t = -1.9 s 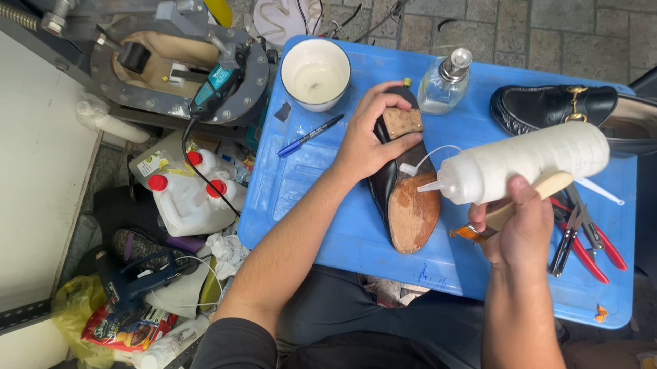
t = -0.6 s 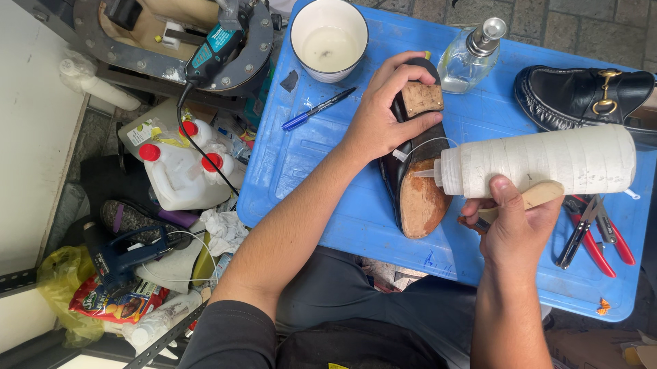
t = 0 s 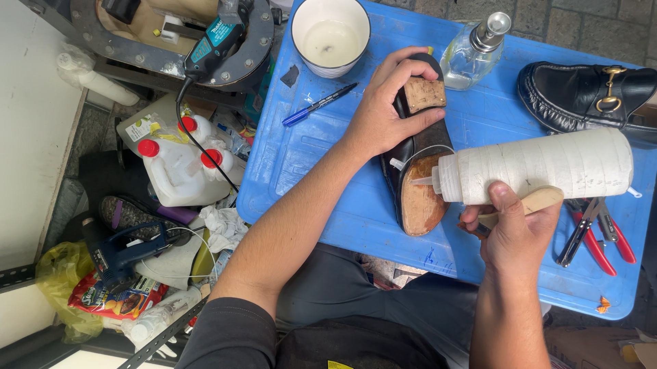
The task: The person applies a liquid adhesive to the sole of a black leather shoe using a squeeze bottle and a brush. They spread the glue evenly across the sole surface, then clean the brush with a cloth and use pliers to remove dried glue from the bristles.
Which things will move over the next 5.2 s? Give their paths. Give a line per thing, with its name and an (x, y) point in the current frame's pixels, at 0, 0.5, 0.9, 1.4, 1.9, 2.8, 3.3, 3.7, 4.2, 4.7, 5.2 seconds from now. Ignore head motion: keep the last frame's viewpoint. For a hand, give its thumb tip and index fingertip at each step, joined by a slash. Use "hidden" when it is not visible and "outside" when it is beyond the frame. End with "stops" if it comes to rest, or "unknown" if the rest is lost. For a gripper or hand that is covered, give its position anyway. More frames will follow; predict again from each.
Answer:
white plastic squeeze bottle: (532, 168) (528, 176) (529, 182) (526, 195) (525, 200) (522, 207) (526, 152) (534, 94) stops
wooden-handled brush with orange bristles: (518, 208) (517, 216) (518, 221) (518, 232) (517, 238) (514, 249) (507, 210) (510, 172) (443, 237) (438, 252) (564, 240)
left hand: (442, 116)/(431, 80) (442, 115)/(431, 80) (444, 114)/(433, 80) (444, 115)/(433, 82) (443, 114)/(433, 74) (441, 112)/(430, 67) (440, 109)/(421, 52) (441, 107)/(423, 50) (442, 107)/(424, 51) (441, 105)/(422, 50) (448, 108)/(431, 42)
right hand: (498, 184)/(502, 174) (495, 193)/(500, 181) (497, 201)/(504, 185) (496, 210)/(501, 195) (494, 217)/(499, 200) (528, 224)/(501, 205) (569, 150)/(491, 139) (566, 129)/(483, 131) (409, 232)/(448, 244) (423, 240)/(446, 253) (597, 236)/(558, 216)

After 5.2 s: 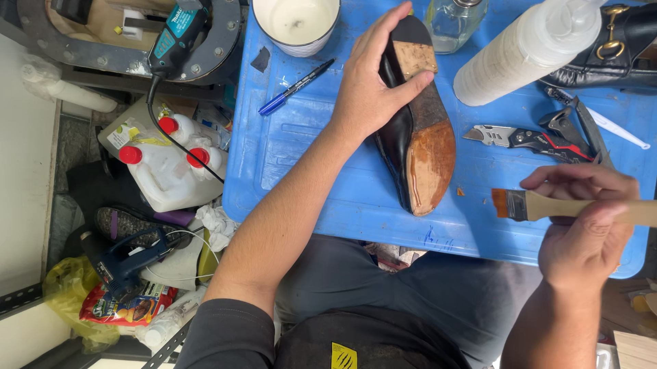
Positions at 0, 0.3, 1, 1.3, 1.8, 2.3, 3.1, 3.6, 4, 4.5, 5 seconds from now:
wooden-handled brush with orange bristles: (570, 208) (514, 184) (473, 185) (472, 184) (481, 177) (485, 167) (484, 167) (481, 175) (479, 178) (502, 155) (475, 192)
left hand: (434, 78)/(407, 6) (436, 81)/(409, 1) (434, 79)/outside (433, 79)/outside (435, 80)/(406, 1) (437, 79)/(406, 6) (436, 79)/(407, 5) (436, 79)/(405, 7) (436, 80)/(405, 7) (443, 77)/outside (431, 73)/outside
right hand: (606, 200)/(562, 182) (478, 168)/(500, 163) (443, 172)/(453, 164) (443, 169)/(452, 162) (448, 163)/(454, 159) (460, 159)/(458, 158) (458, 156)/(455, 158) (454, 161)/(450, 163) (453, 169)/(450, 167) (470, 159)/(474, 152) (445, 186)/(447, 177)

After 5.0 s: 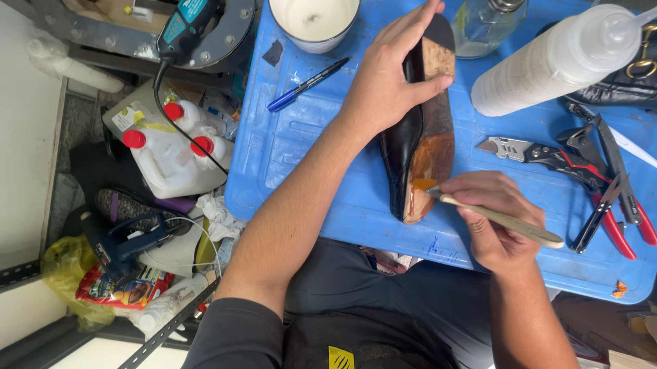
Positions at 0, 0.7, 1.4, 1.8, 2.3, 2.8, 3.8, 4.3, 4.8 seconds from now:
wooden-handled brush with orange bristles: (487, 213) (475, 216) (479, 225) (474, 236) (466, 228) (470, 232) (488, 199) (484, 201) (483, 204)
left hand: (448, 81)/outside (449, 81)/outside (448, 81)/outside (450, 82)/outside (448, 81)/(432, 3) (448, 80)/(433, 5) (378, 181)/(405, 155) (372, 205)/(392, 183) (397, 234)/(372, 198)
right hand: (455, 204)/(458, 195) (451, 196)/(450, 196) (453, 210)/(449, 206) (445, 223)/(445, 218) (442, 211)/(443, 204) (443, 213)/(445, 212) (451, 204)/(463, 187) (445, 204)/(458, 186) (445, 203)/(456, 188)

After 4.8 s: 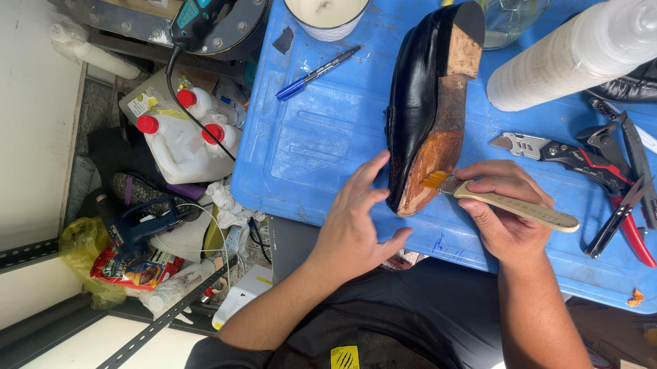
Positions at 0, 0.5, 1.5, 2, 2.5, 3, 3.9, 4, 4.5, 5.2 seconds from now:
black leather shoe with exposed tan sole: (431, 106) (426, 103) (412, 104) stops
wooden-handled brush with orange bristles: (499, 201) (474, 206) (438, 210) (435, 210) (425, 209) (433, 216) (428, 226) (424, 229) (423, 225) (437, 214)
left hand: (406, 229)/(382, 191) (410, 205)/(375, 163) (406, 201)/(333, 143) (407, 200)/(333, 142) (406, 198)/(334, 141) (405, 198)/(337, 139) (403, 198)/(337, 136) stops
right hand: (458, 199)/(470, 184) (434, 198)/(444, 182) (408, 184)/(407, 182) (401, 189)/(401, 181) (403, 206)/(395, 183) (402, 207)/(395, 186) (402, 221)/(392, 195) (401, 224)/(391, 200) (397, 214)/(391, 196) (396, 201)/(396, 186)

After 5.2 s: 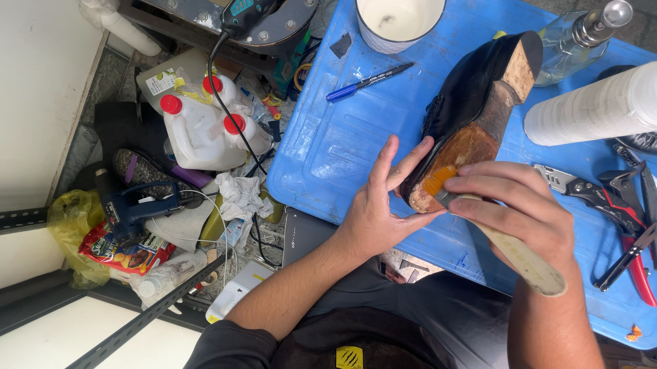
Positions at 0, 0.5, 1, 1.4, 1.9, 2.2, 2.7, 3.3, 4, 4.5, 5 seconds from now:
wooden-handled brush with orange bristles: (493, 232) (491, 224) (498, 227) (494, 228) (480, 235) (485, 251) (470, 251) (492, 222) (481, 240) (469, 251) (523, 222)
right hand: (448, 214)/(453, 199) (447, 209)/(450, 194) (451, 208)/(456, 193) (446, 204)/(453, 187) (441, 221)/(443, 201) (439, 231)/(443, 216) (438, 234)/(437, 213) (468, 196)/(467, 186) (445, 221)/(442, 208) (431, 237)/(432, 219) (480, 207)/(475, 204)

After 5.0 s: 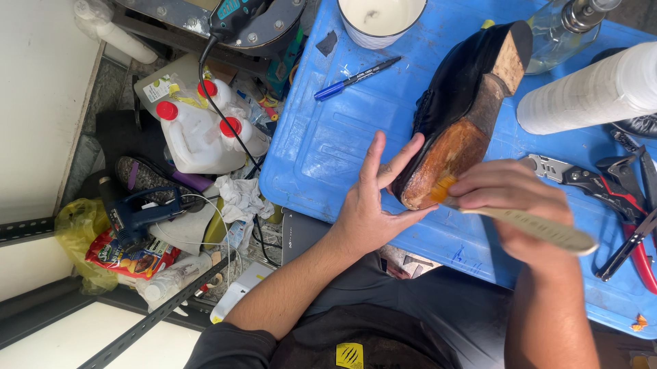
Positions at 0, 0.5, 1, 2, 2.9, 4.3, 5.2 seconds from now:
black leather shoe with exposed tan sole: (461, 113) (461, 114) (461, 110) (457, 116) (450, 119) (431, 115) (441, 99)
white plastic squeeze bottle: (592, 90) (592, 90) (592, 90) (592, 90) (592, 90) (611, 91) (538, 149)
wooden-handled brush with orange bristles: (511, 217) (528, 193) (478, 244) (464, 225) (492, 238) (557, 141) (542, 201)
left hand: (436, 209)/(381, 133) (435, 208)/(383, 136) (432, 205)/(375, 126) (432, 209)/(375, 128) (428, 209)/(371, 127) (394, 186)/(362, 105) (410, 189)/(350, 123)
right hand: (469, 203)/(463, 200) (482, 182)/(479, 175) (454, 252)/(440, 218) (438, 224)/(431, 201) (460, 227)/(448, 208) (635, 109)/(586, 73) (535, 181)/(516, 136)

